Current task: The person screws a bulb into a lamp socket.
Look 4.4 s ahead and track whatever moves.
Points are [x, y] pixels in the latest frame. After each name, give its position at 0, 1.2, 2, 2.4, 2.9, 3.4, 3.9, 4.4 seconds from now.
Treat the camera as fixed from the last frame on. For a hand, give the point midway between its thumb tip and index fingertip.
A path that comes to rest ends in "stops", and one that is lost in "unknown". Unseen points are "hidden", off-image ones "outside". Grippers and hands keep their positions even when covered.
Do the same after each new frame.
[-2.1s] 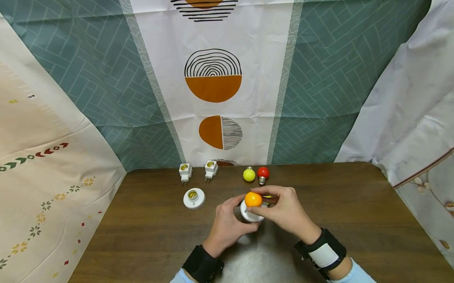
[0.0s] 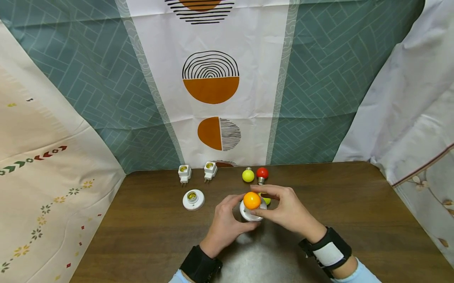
orange light bulb: [252, 200] [251, 201] [254, 204] [265, 191] [297, 166] [325, 162] [335, 167] [334, 168]
round white lamp socket: [252, 211] [253, 210] [255, 213] [262, 200] [291, 172] [317, 170] [328, 174] [327, 176]
left hand: [251, 209] [252, 210] [253, 211] [246, 201] [235, 192] [232, 195] [232, 197] [234, 198]
right hand: [250, 201] [255, 209] [253, 212] [261, 201] [290, 176] [318, 173] [328, 177] [328, 180]

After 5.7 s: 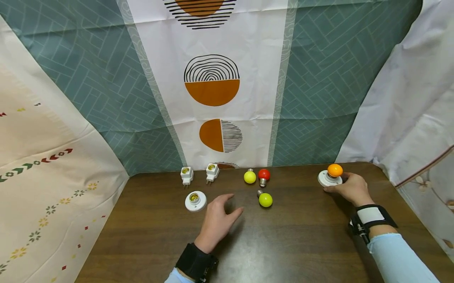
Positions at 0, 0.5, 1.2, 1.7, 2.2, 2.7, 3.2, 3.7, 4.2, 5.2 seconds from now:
round white lamp socket: [196, 200] [196, 200] [196, 200] [196, 200] [196, 200] [197, 201] [207, 204] [228, 203] [237, 205] [240, 206]
left hand: [236, 202] [234, 197] [224, 196] [200, 193] [193, 198] [195, 202] [205, 207] [227, 204] [236, 206] [239, 207]
right hand: [332, 182] [310, 167] [283, 191] [285, 194] [287, 196] [287, 197] [285, 197] [280, 194] [270, 193] [262, 201]

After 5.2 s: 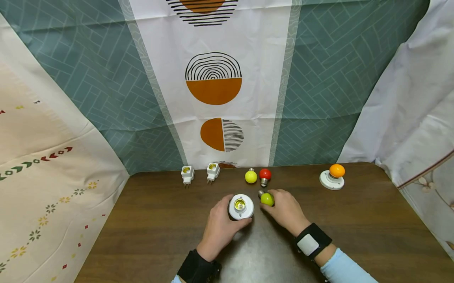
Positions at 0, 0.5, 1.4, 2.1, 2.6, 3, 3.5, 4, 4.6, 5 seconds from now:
round white lamp socket: [241, 207] [243, 207] [246, 206] [250, 207] [251, 208] stops
lime green light bulb: [267, 200] [274, 198] [277, 192] [261, 194] [257, 200] stops
left hand: [241, 208] [242, 208] [245, 207] [251, 208] [254, 208] stops
right hand: [263, 201] [269, 197] [271, 190] [258, 196] [253, 200] stops

